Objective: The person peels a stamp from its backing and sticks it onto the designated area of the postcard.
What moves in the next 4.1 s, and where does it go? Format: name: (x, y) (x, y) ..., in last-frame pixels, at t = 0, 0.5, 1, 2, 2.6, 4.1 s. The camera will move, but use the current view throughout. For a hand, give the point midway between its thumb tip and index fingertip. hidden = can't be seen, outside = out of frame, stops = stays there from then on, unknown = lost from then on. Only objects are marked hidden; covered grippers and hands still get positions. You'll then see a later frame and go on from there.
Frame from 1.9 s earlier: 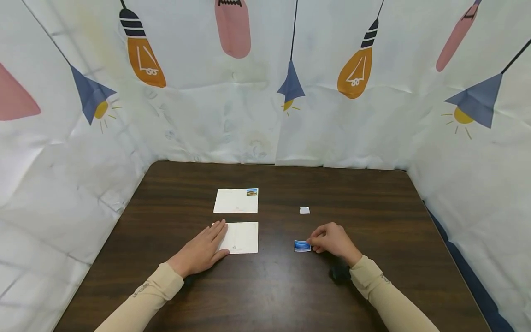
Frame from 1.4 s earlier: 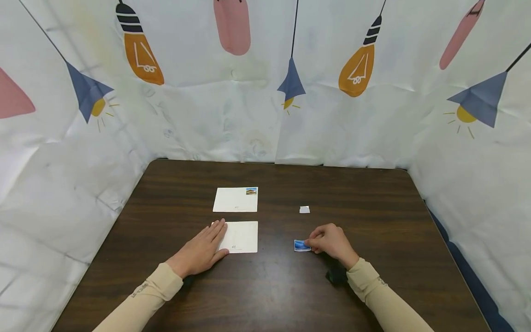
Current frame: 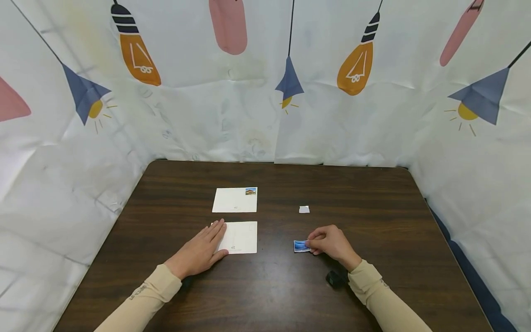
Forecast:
blue postage stamp: (302, 246) (300, 242) (301, 236) (299, 232) (294, 238) (292, 241)
left hand: (216, 242) (220, 239) (234, 236) (261, 231) (269, 233) (277, 240)
right hand: (300, 246) (297, 242) (298, 236) (296, 232) (291, 238) (290, 240)

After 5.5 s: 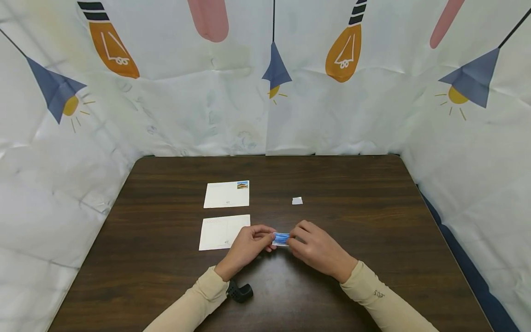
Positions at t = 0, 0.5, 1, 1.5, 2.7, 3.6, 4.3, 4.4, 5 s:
right hand: (282, 249) (277, 250) (277, 251) (277, 250) (283, 234) (271, 241) (272, 239) stops

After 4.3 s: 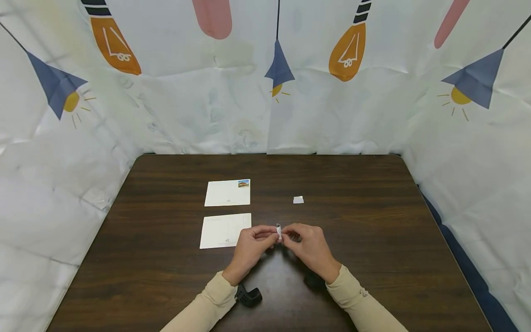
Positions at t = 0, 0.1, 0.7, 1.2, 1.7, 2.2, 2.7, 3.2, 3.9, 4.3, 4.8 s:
white stamp backing paper: (279, 232) (279, 232) (281, 232) (286, 228) (291, 225) (294, 223) (298, 224) (300, 228) (300, 233) stops
right hand: (274, 238) (274, 238) (276, 236) (281, 231) (288, 227) (293, 225) (297, 224) (298, 229) (300, 231) (298, 229) (291, 232)

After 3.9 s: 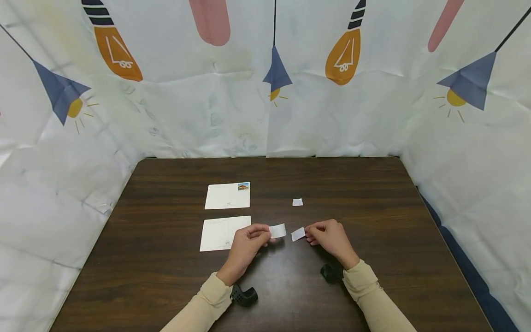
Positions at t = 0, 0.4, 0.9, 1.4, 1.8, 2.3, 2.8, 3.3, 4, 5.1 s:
blue postage stamp: (277, 231) (278, 231) (279, 231) (279, 232) (278, 235) (276, 236) (270, 231) (263, 221) (248, 219) (238, 221)
left hand: (263, 235) (264, 234) (264, 234) (264, 236) (264, 237) (263, 239) (255, 239) (233, 231) (205, 233) unknown
right hand: (299, 232) (297, 231) (290, 234) (284, 237) (279, 239) (274, 241) (268, 233) (263, 222) (246, 221) (235, 221)

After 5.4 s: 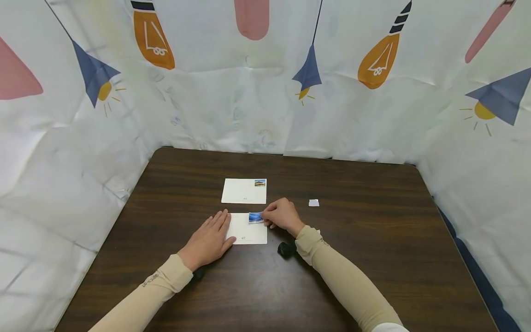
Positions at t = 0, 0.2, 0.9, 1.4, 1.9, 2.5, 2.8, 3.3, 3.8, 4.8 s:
right hand: (252, 219) (252, 219) (251, 218) (252, 220) (252, 219) (253, 220) (255, 220) (255, 211) (241, 222) (242, 241)

